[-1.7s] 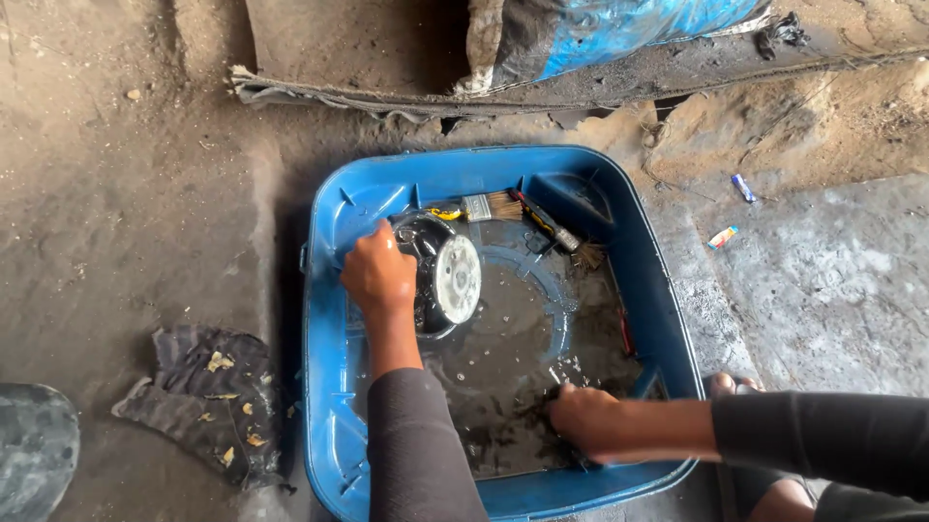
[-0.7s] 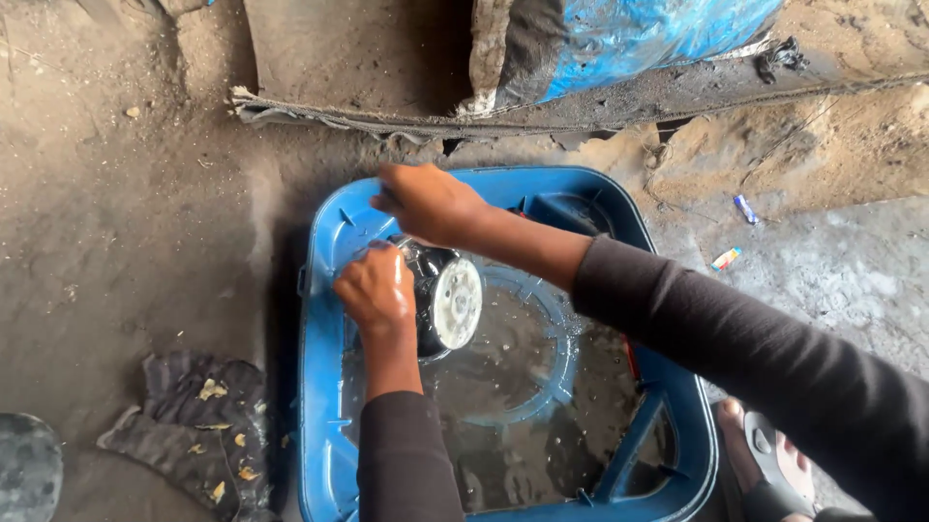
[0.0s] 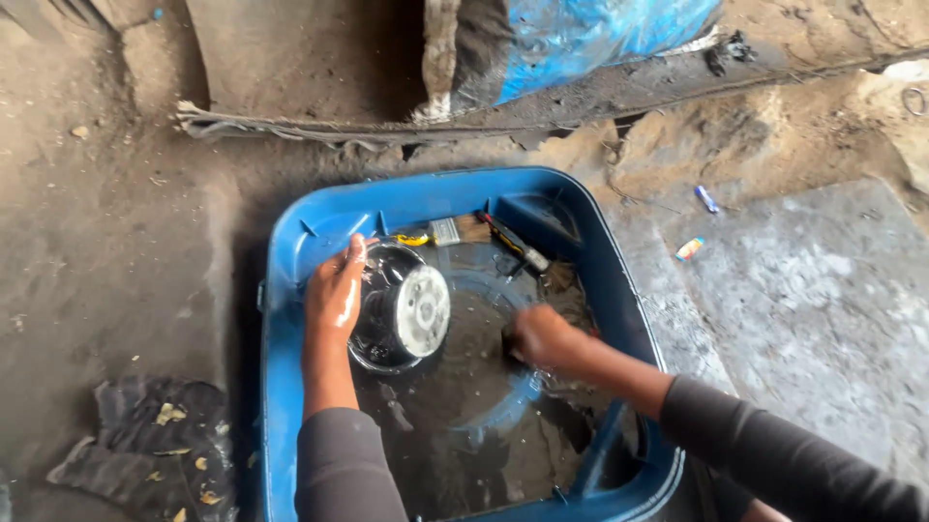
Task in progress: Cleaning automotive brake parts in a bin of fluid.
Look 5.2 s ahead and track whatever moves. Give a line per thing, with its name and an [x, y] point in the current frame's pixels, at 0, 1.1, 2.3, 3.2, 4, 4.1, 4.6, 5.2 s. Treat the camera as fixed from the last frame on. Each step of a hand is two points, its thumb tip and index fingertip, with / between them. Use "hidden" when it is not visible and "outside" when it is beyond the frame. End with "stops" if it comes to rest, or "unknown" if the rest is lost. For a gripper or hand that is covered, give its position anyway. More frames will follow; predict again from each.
black brake chamber with spring and metal disc: [398, 307] [402, 299] [426, 289] [429, 289] [419, 292] [424, 298] [424, 288] [426, 262]
small dark wet scrubbing rag: [511, 342] [420, 245] [452, 407] [451, 409] [444, 342] [430, 364] [420, 357] [481, 250]
left hand: [359, 239]/[370, 243] [359, 238]/[376, 258] [387, 235]/[400, 228] [389, 228]/[384, 253] [406, 239]/[382, 239] [446, 265]/[399, 243] [434, 278]/[402, 244] [442, 227]/[426, 220]
right hand: [520, 336]/[523, 328] [411, 254]/[419, 236] [488, 452]/[452, 430] [454, 420]/[447, 394] [445, 356]/[440, 354] [440, 364]/[437, 364] [432, 348]/[427, 345] [485, 258]/[479, 239]

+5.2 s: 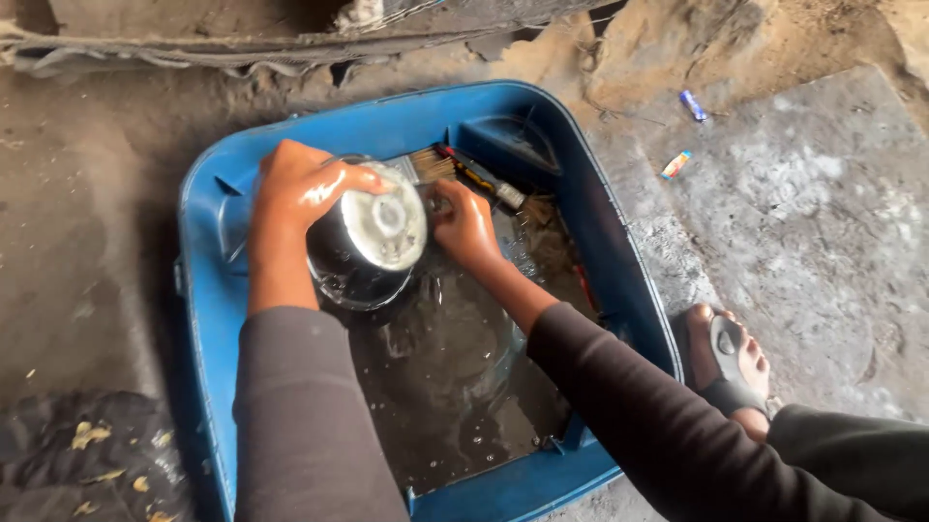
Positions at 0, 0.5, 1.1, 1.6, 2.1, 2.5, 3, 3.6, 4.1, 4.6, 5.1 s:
black brake chamber with spring and metal disc: [366, 232] [355, 262] [359, 269] [362, 274] [358, 271] [366, 270] [363, 271] [351, 278] [355, 297] [365, 299] [346, 285]
small dark wet scrubbing rag: [434, 206] [417, 217] [500, 363] [429, 289] [339, 214] [263, 151] [505, 325] [485, 384] [323, 243] [323, 238] [323, 232]
left hand: [378, 185]/[357, 177] [363, 242]/[336, 189] [371, 241]/[325, 193] [297, 194]/[325, 194] [327, 229]/[304, 208] [342, 249]/[314, 197] [321, 255]/[308, 198] [305, 254]/[296, 208] [315, 237]/[290, 217] [293, 233]/[242, 218] [297, 227]/[280, 228]
right hand: [440, 216]/[429, 193] [425, 217]/[416, 215] [527, 398]/[529, 347] [386, 267]/[393, 285] [283, 205]/[291, 201] [238, 163]/[292, 165] [564, 338]/[561, 335] [518, 411]/[473, 388] [328, 254]/[326, 244] [218, 253]/[277, 238] [341, 233]/[339, 185]

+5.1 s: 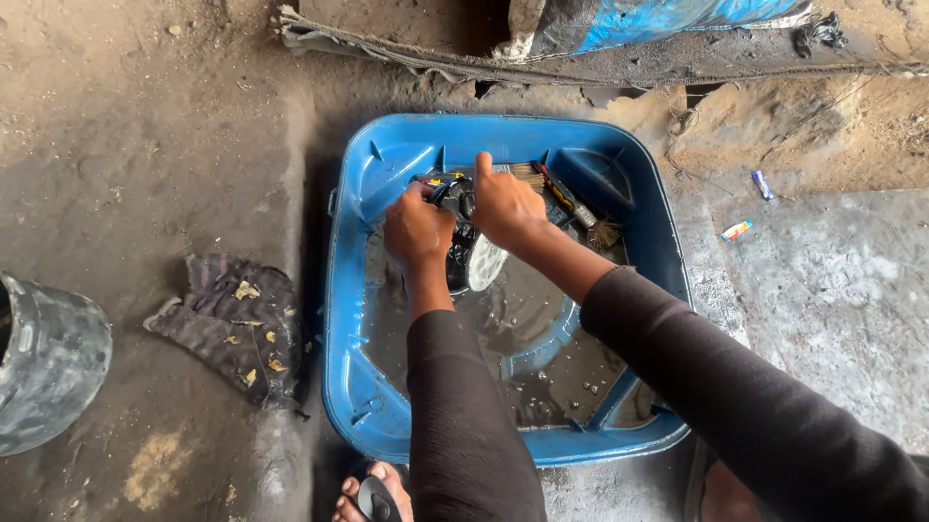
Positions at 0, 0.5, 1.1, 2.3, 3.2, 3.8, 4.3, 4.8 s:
small dark wet scrubbing rag: [464, 202] [507, 278] [547, 350] [494, 377] [437, 181] [489, 242] [509, 300] hidden
left hand: [447, 193]/[433, 192] [438, 206]/[430, 195] [468, 196]/[434, 200] [440, 183]/[435, 202] [439, 195]/[426, 198] [443, 182]/[435, 199] stops
right hand: [478, 205]/[486, 172] [497, 217]/[500, 200] [557, 349]/[563, 342] [501, 393]/[507, 374] [459, 150]/[451, 160] [506, 261]/[497, 228] [498, 332]/[516, 282] [481, 214]/[504, 187]

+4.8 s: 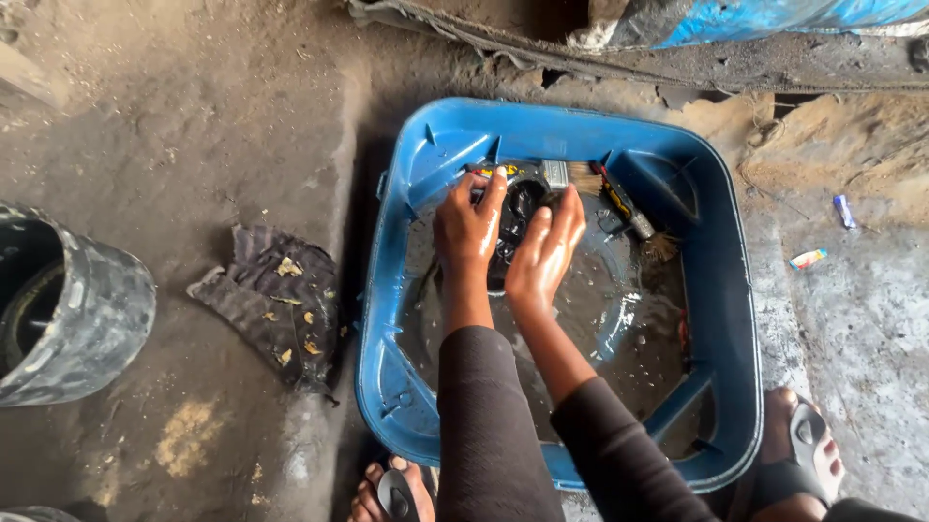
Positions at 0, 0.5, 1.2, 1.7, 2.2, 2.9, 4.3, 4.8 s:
black brake chamber with spring and metal disc: [517, 229] [518, 219] [521, 233] [518, 234] [524, 241] [522, 239] [556, 268] [563, 281]
small dark wet scrubbing rag: hidden hidden [556, 298] [561, 251] [509, 135] [579, 196] hidden hidden
left hand: [501, 172]/[489, 189] [500, 173]/[488, 191] [501, 169]/[490, 185] [499, 170]/[490, 183] [502, 180]/[478, 185] [520, 189]/[487, 189] [521, 279]/[488, 292] [502, 271]/[513, 272]
right hand: [539, 211]/[564, 185] [530, 218]/[568, 197] [560, 305]/[571, 282] [574, 254]/[551, 229] [510, 162]/[514, 155] [570, 203]/[587, 208] [598, 236]/[589, 238] [606, 251]/[598, 242]

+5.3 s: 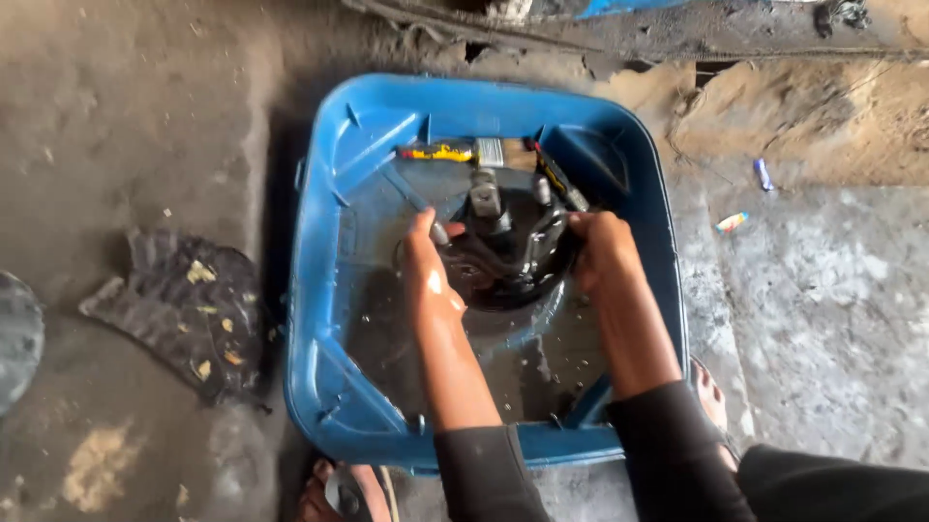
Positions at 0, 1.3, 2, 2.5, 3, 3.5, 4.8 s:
black brake chamber with spring and metal disc: [507, 249] [521, 231] [520, 231] [515, 230] [518, 226] [520, 231] [528, 237]
left hand: [426, 211]/[448, 233] [464, 217]/[464, 206] [468, 221]/[466, 218] [478, 228]/[467, 220] [471, 211]/[460, 207] [479, 214]/[467, 206] [449, 185]/[478, 189]
right hand: [575, 221]/[571, 236] [577, 163]/[551, 202] [578, 162]/[550, 182] [575, 165]/[548, 187] [581, 167]/[553, 189] [586, 170]/[557, 190] [617, 163]/[599, 173]

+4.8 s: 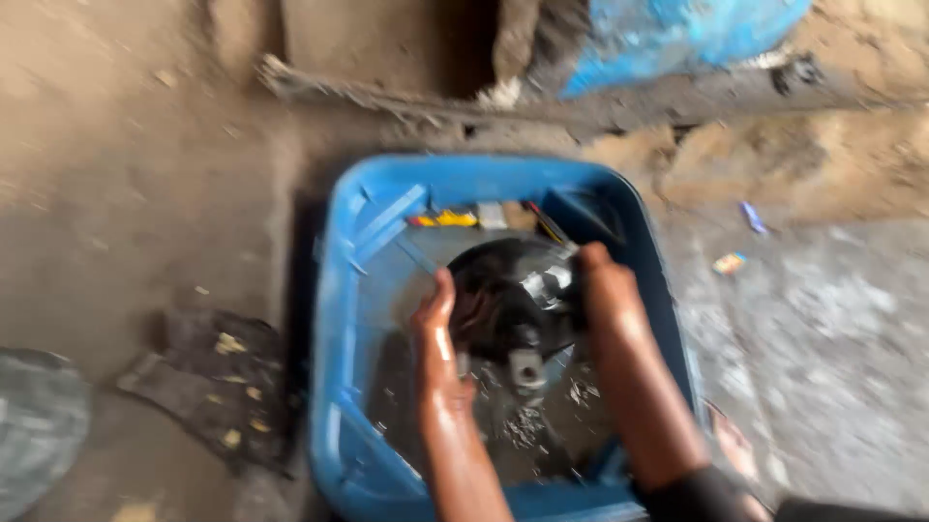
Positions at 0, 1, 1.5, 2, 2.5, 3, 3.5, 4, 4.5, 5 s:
black brake chamber with spring and metal disc: [515, 299] [512, 236] [512, 285] [493, 268] [502, 317] [498, 325] [504, 302] [453, 311] [445, 329] [472, 339]
left hand: [432, 260]/[462, 258] [382, 196]/[426, 185] [409, 260]/[428, 249] [386, 276]/[416, 278] [415, 294]/[438, 308] [438, 288]/[451, 307] [371, 305]/[436, 283] [405, 350]/[400, 298] [429, 332]/[393, 293] [476, 358]/[431, 292]
right hand: [594, 221]/[579, 230] [635, 187]/[593, 187] [636, 234]/[623, 266] [583, 207]/[575, 217] [573, 254]/[552, 260] [567, 284]/[544, 289] [619, 240]/[613, 296] [523, 248]/[485, 257] [484, 336]/[478, 312] [503, 347]/[495, 344]

